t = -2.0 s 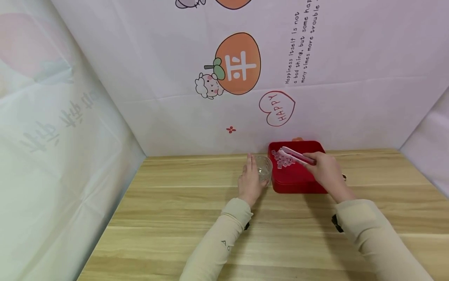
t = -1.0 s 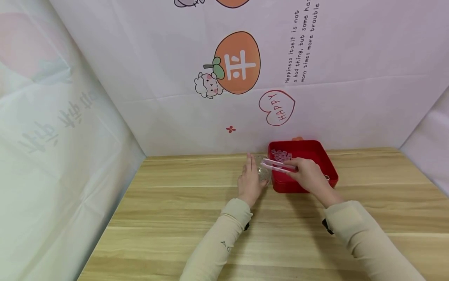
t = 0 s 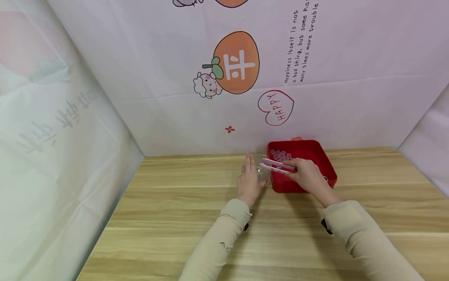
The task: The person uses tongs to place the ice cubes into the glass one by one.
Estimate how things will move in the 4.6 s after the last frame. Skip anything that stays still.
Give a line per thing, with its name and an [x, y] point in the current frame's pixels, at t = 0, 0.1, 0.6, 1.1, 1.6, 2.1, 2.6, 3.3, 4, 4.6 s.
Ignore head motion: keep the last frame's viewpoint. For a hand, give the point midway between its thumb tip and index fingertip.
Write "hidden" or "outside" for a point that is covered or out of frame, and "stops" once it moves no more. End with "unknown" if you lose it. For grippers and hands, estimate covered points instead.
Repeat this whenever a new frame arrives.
pink and white tongs: [283, 167] [283, 167] [285, 162] [292, 159] [295, 167] [294, 168] [295, 169] [294, 169] [296, 168] [307, 161]
clear ice cube: hidden hidden hidden hidden hidden [278, 165] [278, 165] [278, 166] [279, 165] [287, 155]
right hand: [289, 169] [289, 170] [293, 166] [299, 161] [302, 169] [300, 170] [302, 171] [301, 171] [302, 170] [312, 163]

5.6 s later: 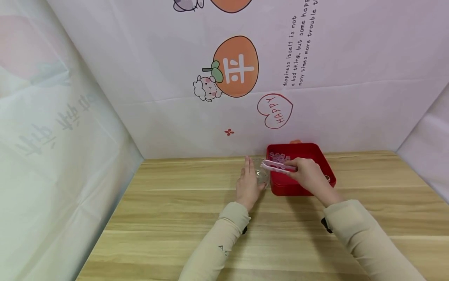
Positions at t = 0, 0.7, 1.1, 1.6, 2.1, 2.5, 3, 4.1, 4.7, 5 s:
pink and white tongs: [283, 168] [283, 170] [283, 169] [288, 162] [293, 162] [292, 167] [294, 169] stops
right hand: [291, 169] [289, 172] [289, 171] [294, 164] [300, 163] [299, 168] [301, 171] stops

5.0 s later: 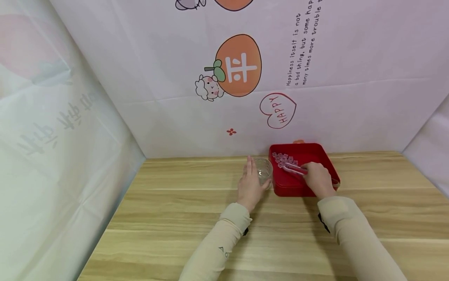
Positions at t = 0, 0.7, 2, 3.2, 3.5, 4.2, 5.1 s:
pink and white tongs: [299, 169] [304, 165] [286, 169] [291, 163] [299, 160] [305, 166] [302, 168]
clear ice cube: [285, 165] [285, 158] [264, 164] hidden hidden hidden hidden
right hand: [306, 172] [311, 167] [292, 172] [298, 165] [305, 162] [313, 169] [310, 171]

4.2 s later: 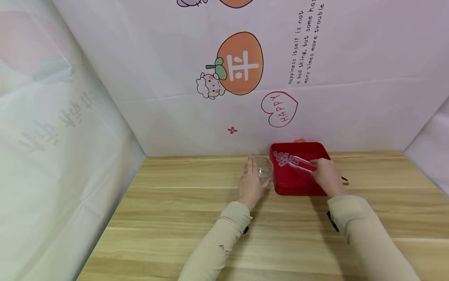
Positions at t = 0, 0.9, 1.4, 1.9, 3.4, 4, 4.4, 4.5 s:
pink and white tongs: [306, 165] [304, 167] [304, 168] [305, 167] [290, 164] [285, 168] stops
clear ice cube: hidden [289, 163] [289, 164] [290, 164] [269, 158] [264, 162] hidden hidden
right hand: [314, 168] [311, 170] [310, 170] [311, 170] [297, 167] [291, 170] stops

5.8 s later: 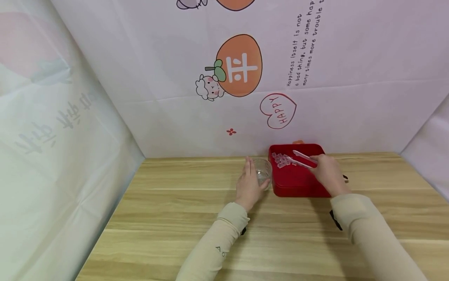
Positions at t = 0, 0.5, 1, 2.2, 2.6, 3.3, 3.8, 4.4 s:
pink and white tongs: [307, 162] [307, 165] [306, 167] [305, 168] [308, 166] [293, 164] [284, 169] [285, 170]
clear ice cube: hidden [295, 162] [295, 162] [291, 163] [293, 160] [272, 157] [262, 164] hidden
right hand: [314, 163] [315, 168] [315, 169] [312, 171] [315, 168] [300, 167] [289, 172] [290, 172]

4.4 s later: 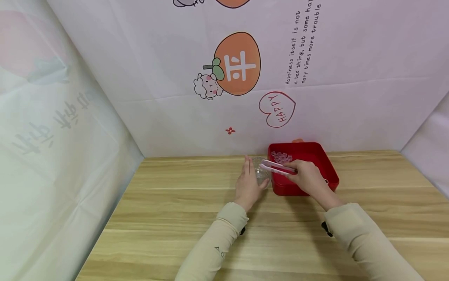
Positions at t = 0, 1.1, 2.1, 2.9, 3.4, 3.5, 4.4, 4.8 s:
pink and white tongs: [284, 169] [295, 160] [292, 168] [291, 168] [292, 168] [292, 168] [305, 161] [303, 157]
clear ice cube: hidden hidden [279, 163] [277, 164] [278, 163] [278, 163] [286, 153] [283, 148]
right hand: [289, 171] [301, 162] [299, 170] [297, 170] [298, 170] [298, 170] [310, 163] [310, 159]

